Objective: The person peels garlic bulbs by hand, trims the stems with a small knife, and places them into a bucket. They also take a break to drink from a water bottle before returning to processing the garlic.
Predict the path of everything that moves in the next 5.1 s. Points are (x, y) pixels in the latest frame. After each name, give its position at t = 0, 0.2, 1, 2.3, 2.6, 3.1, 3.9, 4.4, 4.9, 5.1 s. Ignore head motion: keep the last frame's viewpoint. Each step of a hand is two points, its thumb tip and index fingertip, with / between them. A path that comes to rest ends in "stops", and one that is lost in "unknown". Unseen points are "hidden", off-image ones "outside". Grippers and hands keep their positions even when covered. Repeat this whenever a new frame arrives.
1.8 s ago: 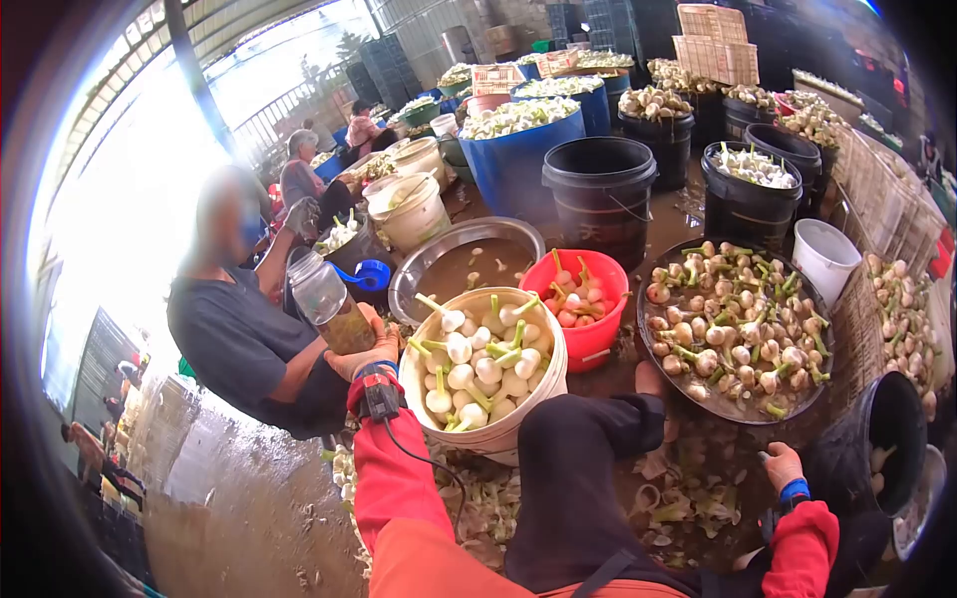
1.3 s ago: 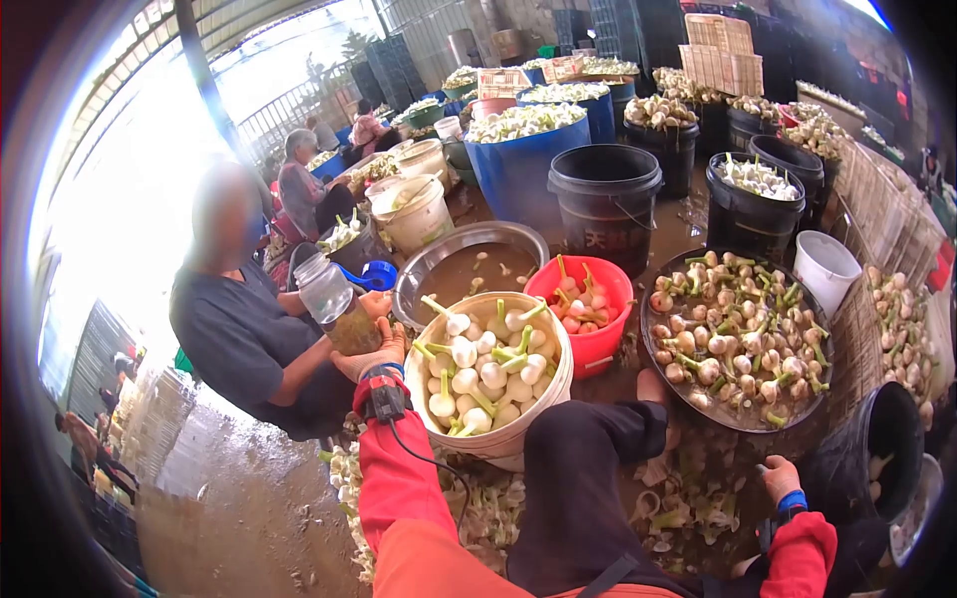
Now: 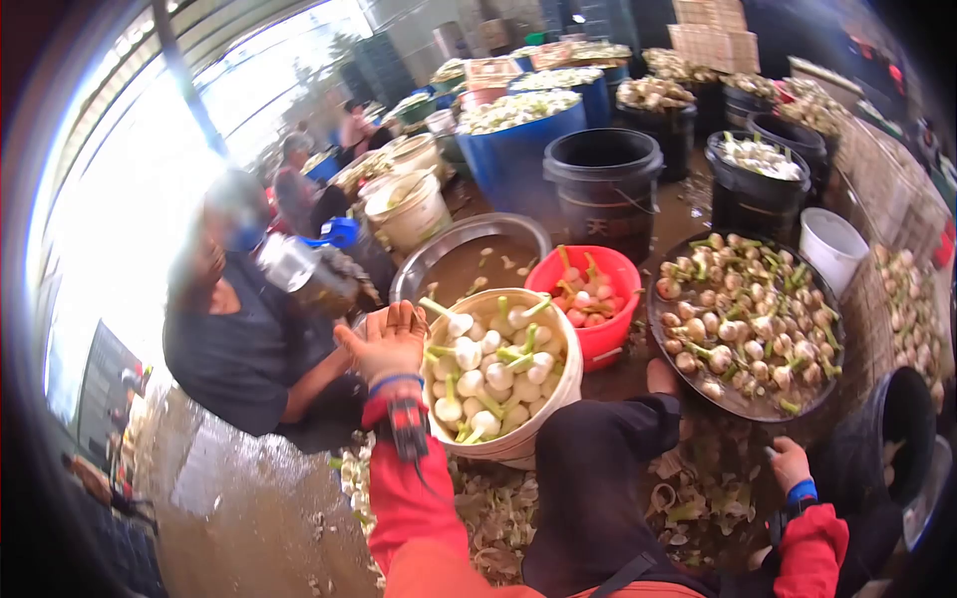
small metal knife: (770, 453) (755, 425) (749, 373) hidden hidden (766, 473) (742, 479) (736, 484) (749, 481) (777, 475)
garlic bulb with green stem: hidden hidden hidden (753, 483) (758, 482) (754, 475) (718, 467) (716, 479) (728, 477) (712, 472)
left hand: (331, 327)/(376, 308) (438, 321)/(503, 287) (740, 492)/(732, 489) (753, 497)/(767, 472) (762, 504)/(770, 479) (757, 490)/(758, 441) (717, 443)/(715, 444) (723, 464)/(719, 456) (726, 458)/(727, 457) (709, 448)/(712, 455)
right hand: (767, 452)/(773, 444) (755, 427)/(753, 404) (749, 372)/(752, 358) (760, 481)/(764, 466) (769, 480)/(769, 467) (764, 476)/(770, 455) (739, 474)/(741, 461) (736, 480)/(746, 461) (750, 476)/(752, 455) (775, 474)/(779, 449)

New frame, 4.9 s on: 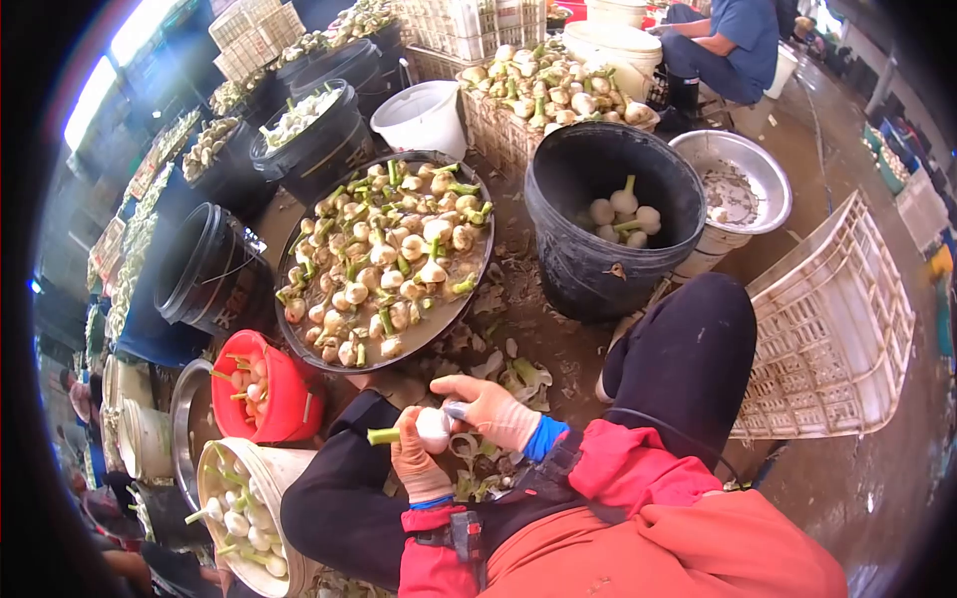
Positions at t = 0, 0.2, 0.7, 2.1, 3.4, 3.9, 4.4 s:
small metal knife: (456, 410) (461, 391) (477, 430) (473, 382) (462, 398) (467, 389) (495, 361)
garlic bulb with green stem: (432, 429) (426, 429) (411, 414) hidden hidden hidden hidden
garlic bulb with green stem: hidden hidden hidden (453, 389) (429, 415) (429, 403) (441, 435)
left hand: (405, 423)/(417, 412) (397, 421)/(412, 418) (381, 410)/(402, 397) (475, 398)/(443, 371) (395, 417)/(419, 403) (401, 405)/(414, 403) (411, 419)/(432, 410)
right hand: (447, 409)/(434, 389) (454, 396)/(439, 369) (495, 434)/(473, 426) (462, 381)/(453, 354) (453, 394)/(439, 377) (462, 390)/(449, 372) (487, 364)/(481, 351)

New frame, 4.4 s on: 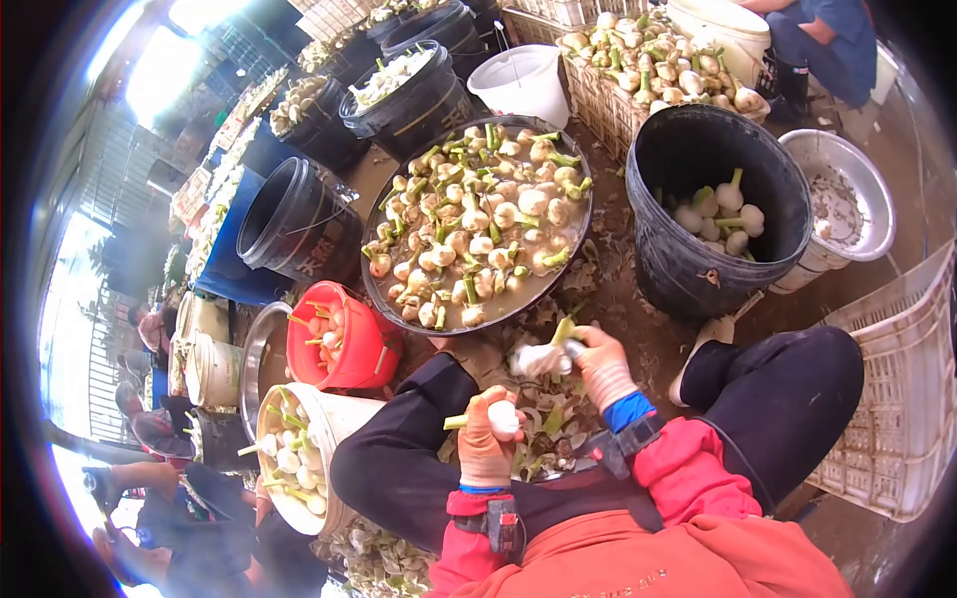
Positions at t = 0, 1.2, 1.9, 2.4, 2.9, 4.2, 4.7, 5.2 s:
small metal knife: (573, 348) (525, 396) (542, 380) (540, 379) (539, 379) (542, 369) (551, 372) (543, 381)
garlic bulb with green stem: (501, 419) (483, 412) (462, 417) hidden hidden hidden hidden hidden
left hand: (474, 399)/(498, 392) (457, 414)/(473, 394) (424, 406)/(438, 378) (282, 403)/(304, 351) (496, 312)/(475, 311) (519, 387)/(502, 359) (477, 353)/(516, 361) (492, 368)/(498, 363)
right hand: (564, 351)/(560, 336) (513, 398)/(497, 368) (536, 383)/(526, 359) (558, 393)/(530, 381) (543, 380)/(528, 366) (533, 375)/(527, 349) (541, 371)/(532, 350) (530, 378)/(526, 362)

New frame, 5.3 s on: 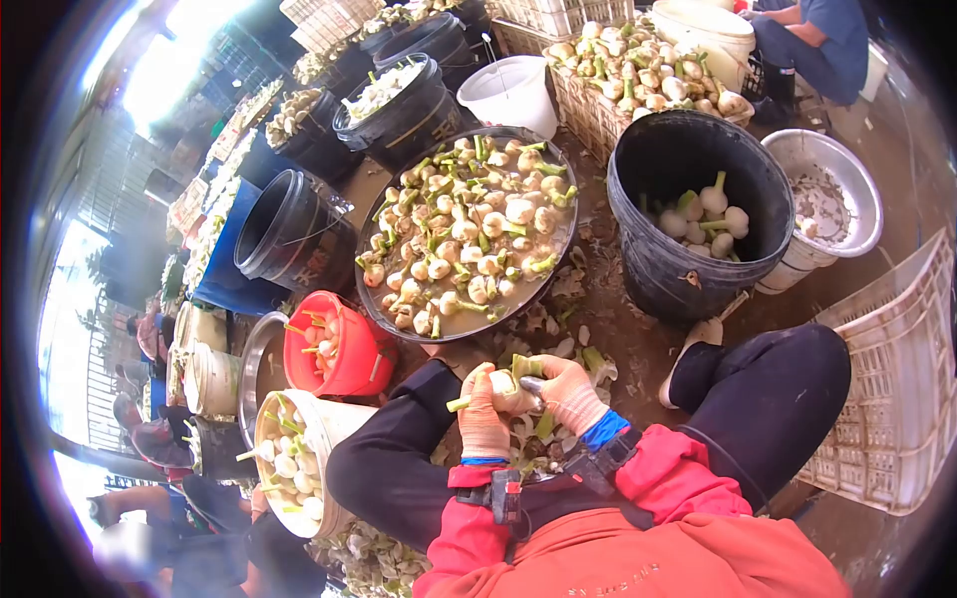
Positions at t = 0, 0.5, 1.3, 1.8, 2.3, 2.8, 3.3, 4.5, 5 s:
clear water bottle with blue cap: hidden hidden (204, 451) (204, 451) (204, 451) (204, 451) (204, 451) (294, 569) (269, 597)
small metal knife: (532, 384) (535, 378) (538, 369) (514, 397) (543, 373) (542, 363) (526, 387) (539, 410) (412, 461)
garlic bulb with green stem: (502, 389) (502, 419) (473, 402) (497, 401) (458, 407) (377, 416) hidden hidden hidden
left hand: (482, 375)/(486, 369) (481, 402)/(492, 395) (442, 403)/(457, 389) (493, 409)/(483, 386) (437, 407)/(443, 384) (350, 426)/(360, 409) (354, 546)/(345, 539) (372, 532)/(356, 544) outside/(308, 554)
right hand: (519, 382)/(515, 366) (568, 349)/(568, 340) (537, 369)/(529, 351) (519, 399)/(508, 367) (538, 376)/(531, 360) (544, 365)/(528, 348) (523, 390)/(512, 377) (539, 420)/(532, 408) (399, 474)/(401, 466)

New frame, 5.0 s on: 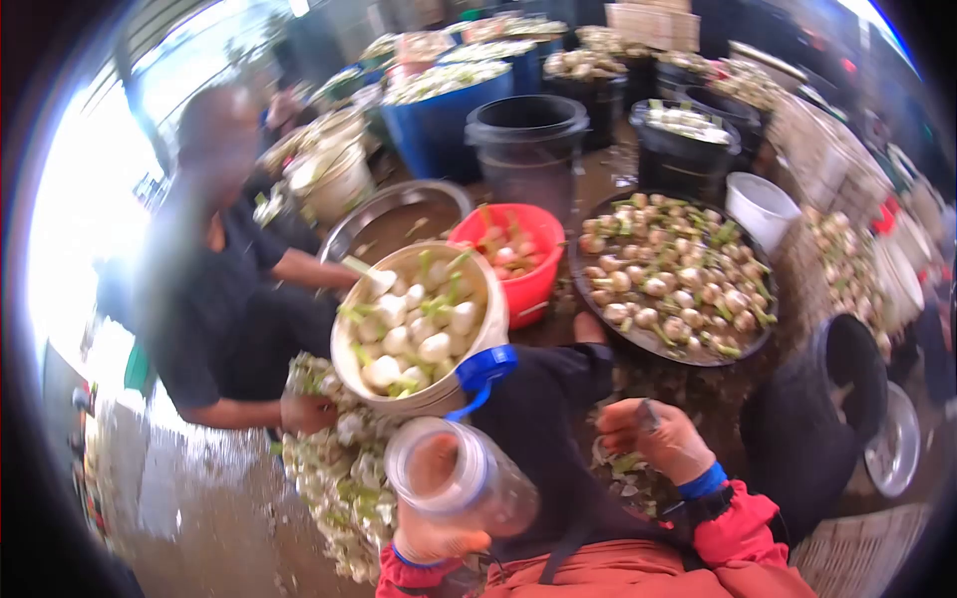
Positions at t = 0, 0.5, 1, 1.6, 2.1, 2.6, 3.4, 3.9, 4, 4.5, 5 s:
clear water bottle with blue cap: (464, 477) (778, 480) (810, 473) (718, 488) (725, 491) (767, 500) (769, 526) (751, 517) (747, 519) (733, 513) (926, 370)
small metal knife: (648, 414) (828, 423) (782, 449) (730, 436) (772, 444) (762, 444) (773, 468) (762, 467) (759, 471) (763, 469) hidden
left hand: (483, 545)/(438, 429) (742, 516)/(741, 465) (735, 510)/(732, 462) (718, 515)/(708, 481) (712, 527)/(724, 475) (740, 529)/(744, 491) (741, 540)/(752, 502) (724, 555)/(754, 488) (723, 552)/(754, 488) (726, 548)/(749, 475) (687, 430)/(677, 415)
right hand: (637, 417)/(612, 412) (842, 423)/(813, 379) (780, 443)/(758, 417) (728, 436)/(730, 432) (763, 454)/(759, 425) (774, 452)/(757, 425) (784, 489)/(786, 447) (773, 489)/(770, 480) (775, 491)/(772, 475) (777, 485)/(774, 462) (951, 383)/(949, 388)

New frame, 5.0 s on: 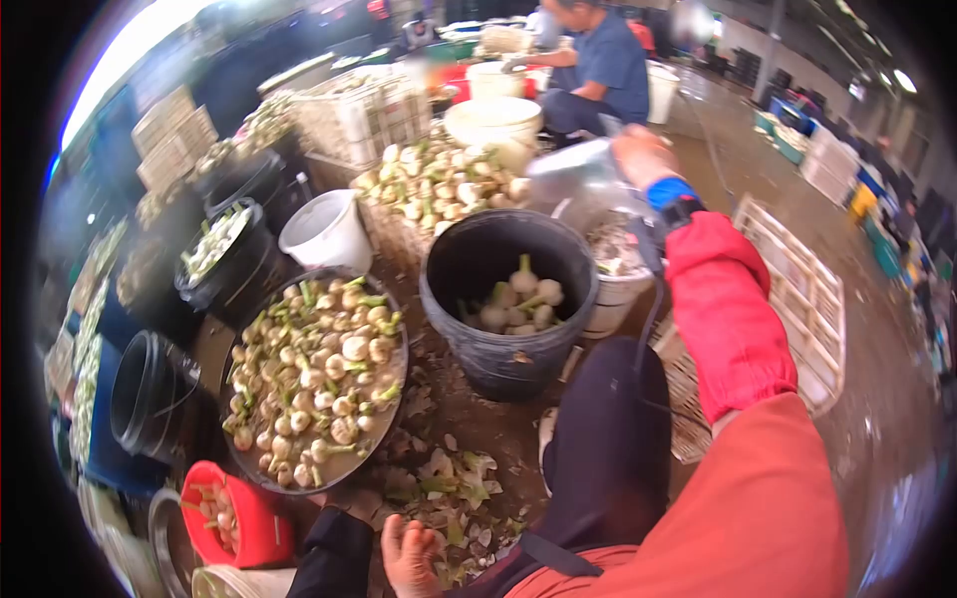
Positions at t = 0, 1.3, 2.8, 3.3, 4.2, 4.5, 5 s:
clear water bottle with blue cap: (571, 172) (616, 272) stops
small metal knife: hidden (435, 494) (425, 516) (420, 514) (440, 491) (419, 523) (417, 494)
garlic bulb with green stem: hidden (366, 378) (414, 534) (413, 538) (415, 549) (405, 541) (389, 559)
left hand: (410, 532)/(399, 517) (443, 499)/(433, 485) (431, 532)/(393, 525) (432, 535)/(371, 520) (417, 564)/(401, 521) (417, 551)/(378, 516) (357, 555)/(375, 547)
right hand: (622, 138)/(628, 140) (376, 367)/(373, 363) (417, 516)/(402, 498) (415, 519)/(400, 507) (432, 480)/(427, 472) (423, 530)/(395, 504) (408, 495)/(394, 480)

